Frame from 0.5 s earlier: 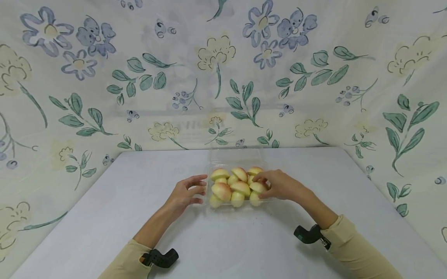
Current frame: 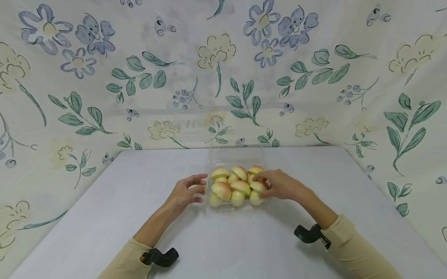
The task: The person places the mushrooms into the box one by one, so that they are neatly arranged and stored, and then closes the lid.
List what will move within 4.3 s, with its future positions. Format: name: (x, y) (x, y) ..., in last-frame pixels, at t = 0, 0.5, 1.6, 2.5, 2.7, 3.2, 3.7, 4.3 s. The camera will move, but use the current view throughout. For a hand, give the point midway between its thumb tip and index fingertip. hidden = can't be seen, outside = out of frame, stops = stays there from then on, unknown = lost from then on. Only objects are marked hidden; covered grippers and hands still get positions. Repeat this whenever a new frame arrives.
right hand: (245, 188) (250, 176) (261, 167) (258, 157) (257, 155) (257, 151) stops

